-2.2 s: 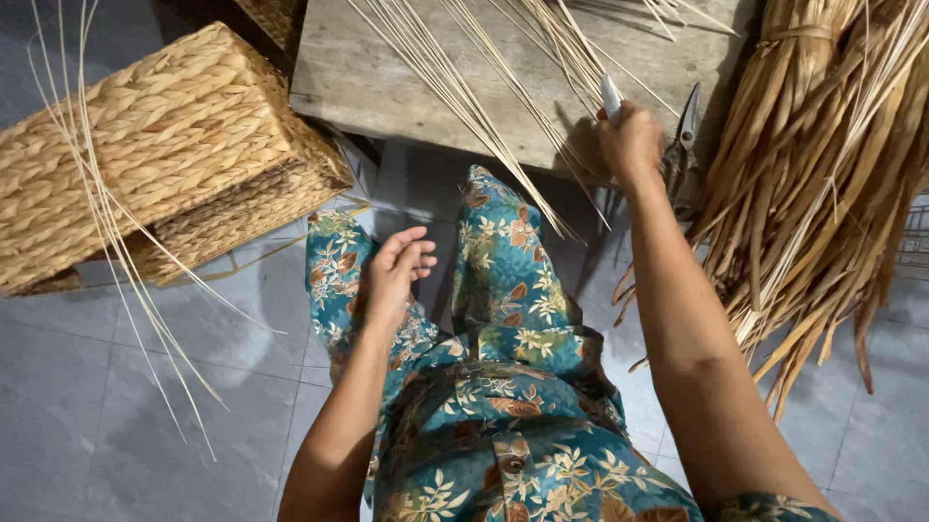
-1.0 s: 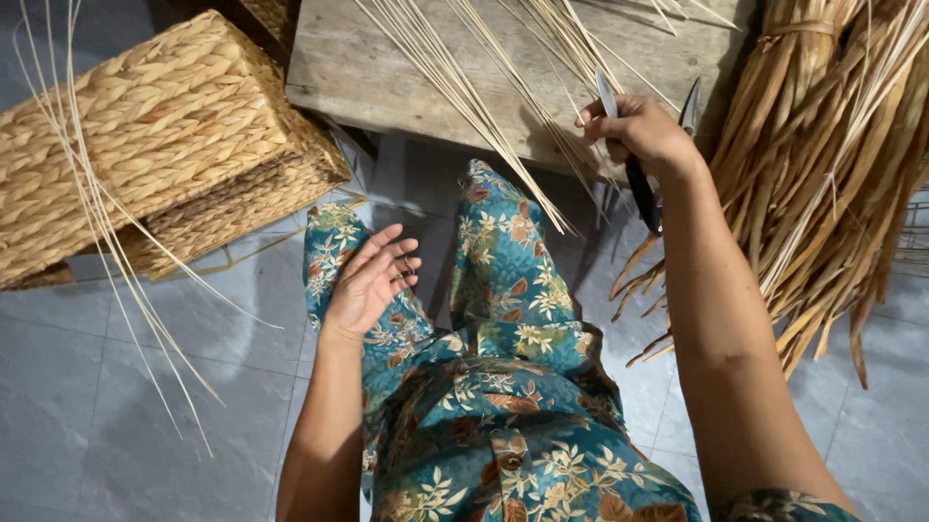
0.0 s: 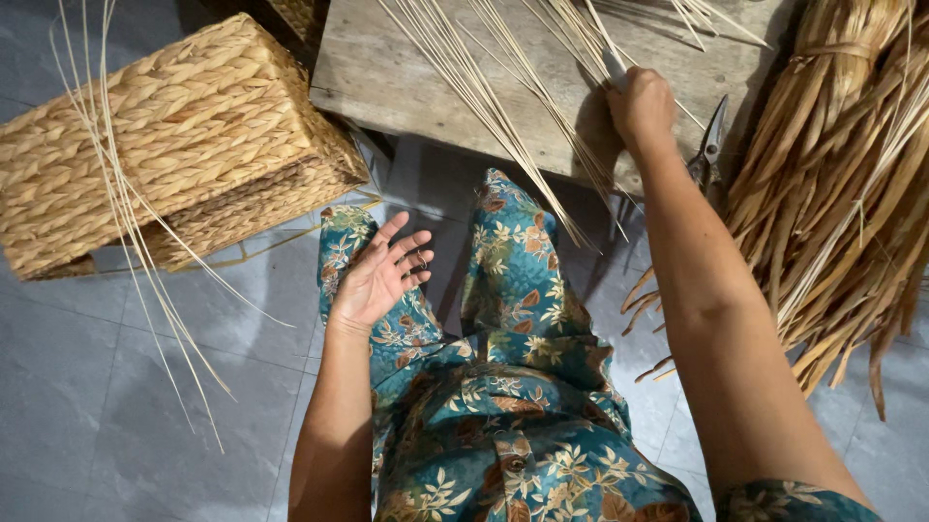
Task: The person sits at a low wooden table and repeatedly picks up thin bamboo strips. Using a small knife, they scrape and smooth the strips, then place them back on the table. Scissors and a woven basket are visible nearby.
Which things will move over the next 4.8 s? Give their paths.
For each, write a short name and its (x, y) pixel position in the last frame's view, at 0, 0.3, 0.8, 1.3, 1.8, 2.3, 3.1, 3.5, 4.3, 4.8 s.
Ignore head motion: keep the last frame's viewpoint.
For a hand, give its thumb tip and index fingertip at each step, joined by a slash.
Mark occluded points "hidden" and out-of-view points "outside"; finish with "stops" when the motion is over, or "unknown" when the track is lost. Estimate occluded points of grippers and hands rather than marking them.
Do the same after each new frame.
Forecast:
small black-handled knife: (627, 93) (629, 89) (637, 89) (659, 159) (535, 246) (557, 227) (500, 303) (517, 294) (641, 240) (519, 311)
thin bamboo strip: hidden hidden (564, 63) (612, 83) (489, 220) (501, 220) (502, 218) (551, 177) (482, 273) (445, 306)
left hand: (382, 243)/(404, 216) (380, 241)/(404, 214) (382, 237)/(406, 210) (393, 230)/(411, 199) (454, 267)/(468, 253) (420, 311)/(431, 307) (438, 289)/(451, 282) (423, 315)/(439, 307) (377, 340)/(394, 336) (429, 325)/(446, 323)
right hand: (614, 89)/(625, 82) (611, 89)/(627, 87) (601, 102)/(602, 86) (658, 63)/(660, 62) (508, 204)/(505, 200) (532, 185)/(531, 193) (472, 293)/(451, 253) (488, 277)/(475, 248) (646, 189)/(637, 173) (501, 305)/(482, 262)

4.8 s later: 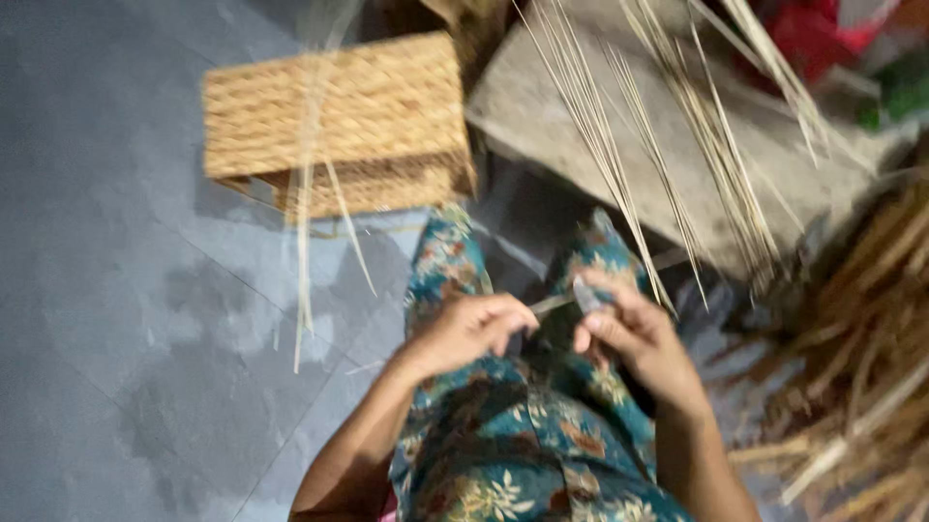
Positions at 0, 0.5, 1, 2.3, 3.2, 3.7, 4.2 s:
small black-handled knife: (610, 334) (705, 318) (756, 293) (724, 307) (590, 326) (626, 323) (594, 325)
thin bamboo strip: (540, 306) (566, 304) (549, 278) (533, 286) (643, 252) (662, 258) (665, 245)
left hand: (520, 317)/(534, 322) (502, 320)/(512, 327) (520, 291)/(521, 283) (476, 298)/(479, 294) (537, 293)/(543, 286) (546, 294)/(550, 287) (538, 295)/(543, 287)
right hand: (596, 321)/(587, 279) (714, 295)/(713, 267) (767, 278)/(763, 257) (748, 249)/(745, 231) (573, 303)/(566, 279) (614, 297)/(607, 265) (578, 303)/(570, 278)

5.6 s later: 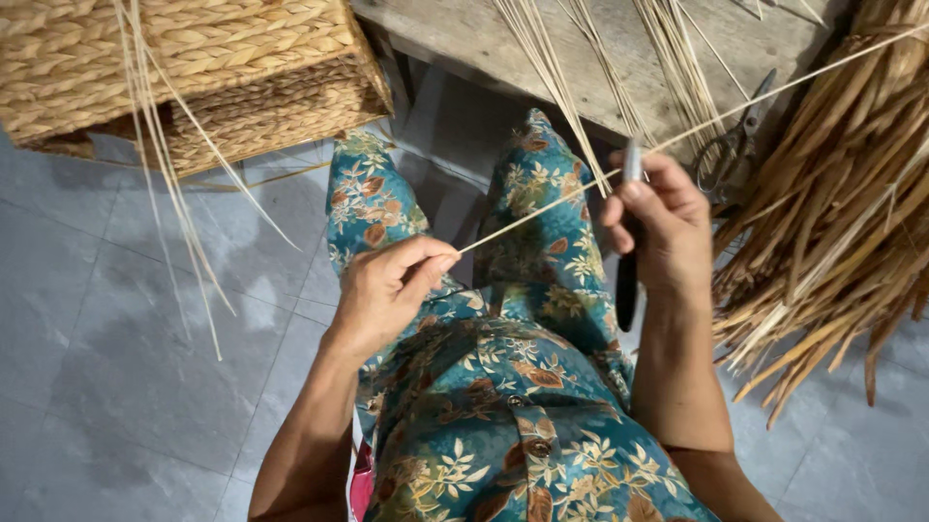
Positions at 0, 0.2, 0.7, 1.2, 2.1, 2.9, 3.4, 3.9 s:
small black-handled knife: (629, 232) (589, 252) (656, 234) (621, 234) (629, 187) (678, 85) (698, 68) (683, 111)
thin bamboo strip: (639, 155) (626, 170) (610, 174) (524, 218) (567, 95) hidden hidden hidden
thin bamboo strip: hidden hidden hidden hidden hidden hidden (661, 37) (637, 67)
left hand: (451, 257)/(457, 250) (479, 254)/(481, 246) (423, 260)/(428, 253) (414, 283)/(426, 280) (429, 208)/(431, 201) (437, 196)/(440, 186) (435, 194)/(438, 184) (433, 188)/(436, 180)
right hand: (628, 183)/(621, 158) (579, 223)/(567, 192) (660, 175)/(660, 142) (618, 183)/(611, 163) (603, 178)/(603, 167) (661, 72)/(679, 72) (670, 67)/(678, 61) (654, 73)/(644, 70)

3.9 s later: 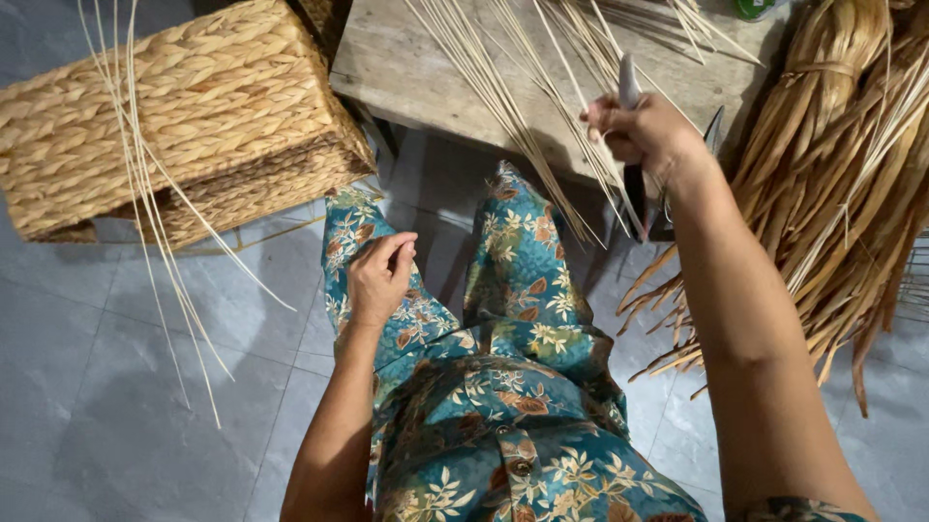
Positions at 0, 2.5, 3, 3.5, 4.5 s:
small black-handled knife: (633, 148) (574, 319) (555, 339) (540, 342) (528, 342)
thin bamboo strip: (585, 113) (136, 322) (521, 242) (501, 247) (495, 240)
left hand: (409, 243)/(411, 235) (149, 323)/(114, 301) (490, 274)/(497, 239) (485, 275)/(491, 240) (473, 278)/(487, 230)
right hand: (601, 117)/(593, 115) (552, 283)/(542, 261) (569, 299)/(534, 234) (539, 301)/(515, 246) (523, 296)/(510, 243)

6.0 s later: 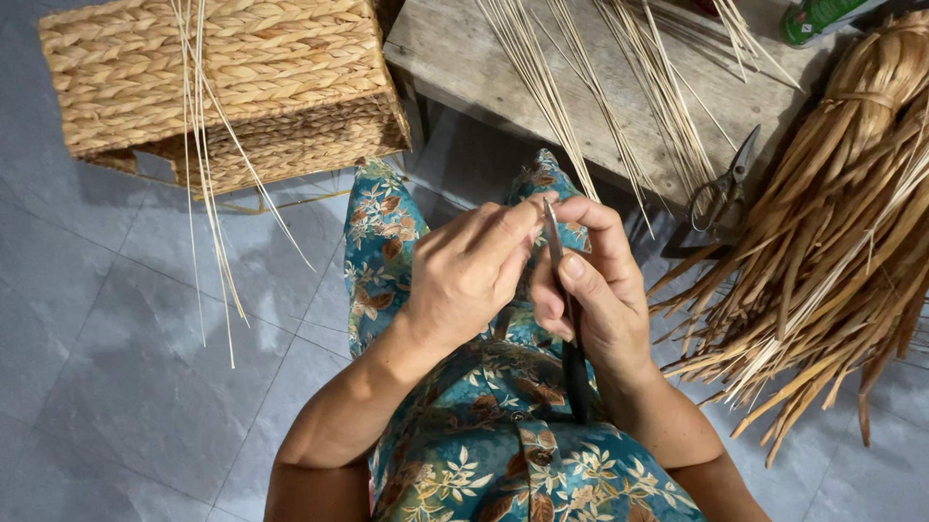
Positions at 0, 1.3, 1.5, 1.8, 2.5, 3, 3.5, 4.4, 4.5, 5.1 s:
small black-handled knife: (566, 307) (561, 302) (563, 298) (568, 298) (597, 238) (608, 208) (608, 206) (556, 305) stops
thin bamboo strip: (544, 207) (537, 207) (540, 203) (543, 198) (579, 170) (587, 158) (582, 155) (525, 209) stops
left hand: (524, 232)/(541, 198) (521, 223)/(527, 204) (521, 222)/(527, 200) (525, 218)/(532, 192) (565, 195)/(561, 179) (569, 189)/(561, 176) (565, 186)/(561, 172) (515, 218)/(510, 202) (516, 220)/(511, 204) (519, 225)/(513, 209)
right hand: (571, 256)/(560, 213) (563, 248)/(551, 212) (563, 242)/(551, 207) (569, 242)/(557, 198) (607, 204)/(600, 174) (621, 197)/(605, 161) (604, 184)/(580, 160) (561, 250)/(543, 208) stops

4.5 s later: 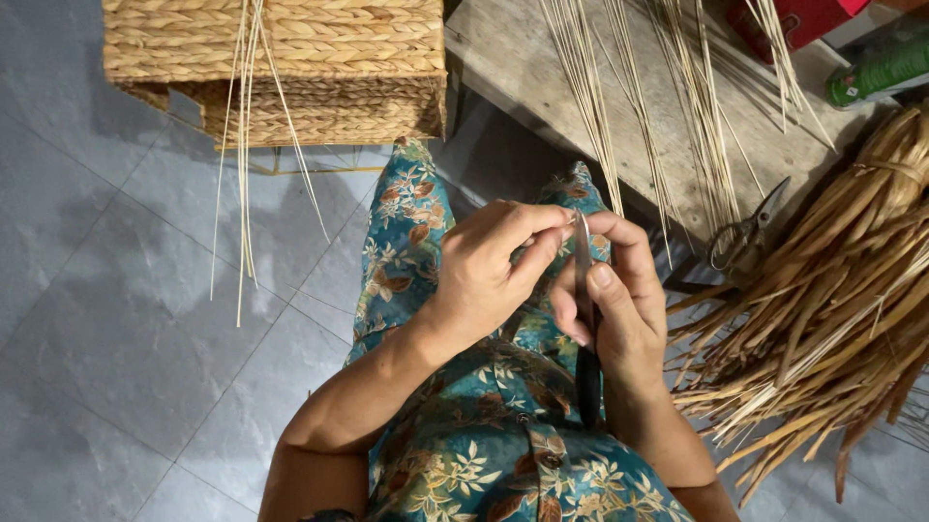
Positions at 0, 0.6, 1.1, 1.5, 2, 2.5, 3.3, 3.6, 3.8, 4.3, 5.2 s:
small black-handled knife: (585, 319) (585, 320) (587, 317) (587, 309) (583, 306) (583, 307) (577, 323) (573, 324) (544, 325) (552, 319) (594, 328)
thin bamboo strip: (572, 220) (574, 223) (569, 222) (564, 222) (559, 220) (557, 219) (545, 229) (539, 228) (534, 212) (511, 209) (348, 130)
left hand: (560, 229)/(561, 213) (563, 234)/(563, 218) (559, 234)/(562, 218) (554, 234)/(557, 224) (548, 226)/(544, 223) (547, 227)/(546, 220) (544, 232)/(539, 214) (534, 222)/(528, 216) (520, 205)/(513, 189) (518, 194)/(530, 179) (186, 50)/(219, 34)
right hand: (600, 266)/(587, 225) (600, 268)/(588, 227) (597, 261)/(585, 225) (594, 256)/(582, 224) (585, 251)/(574, 218) (586, 252)/(572, 220) (565, 250)/(553, 222) (556, 255)/(544, 228) (513, 251)/(507, 236) (517, 244)/(507, 232) (572, 255)/(564, 249)

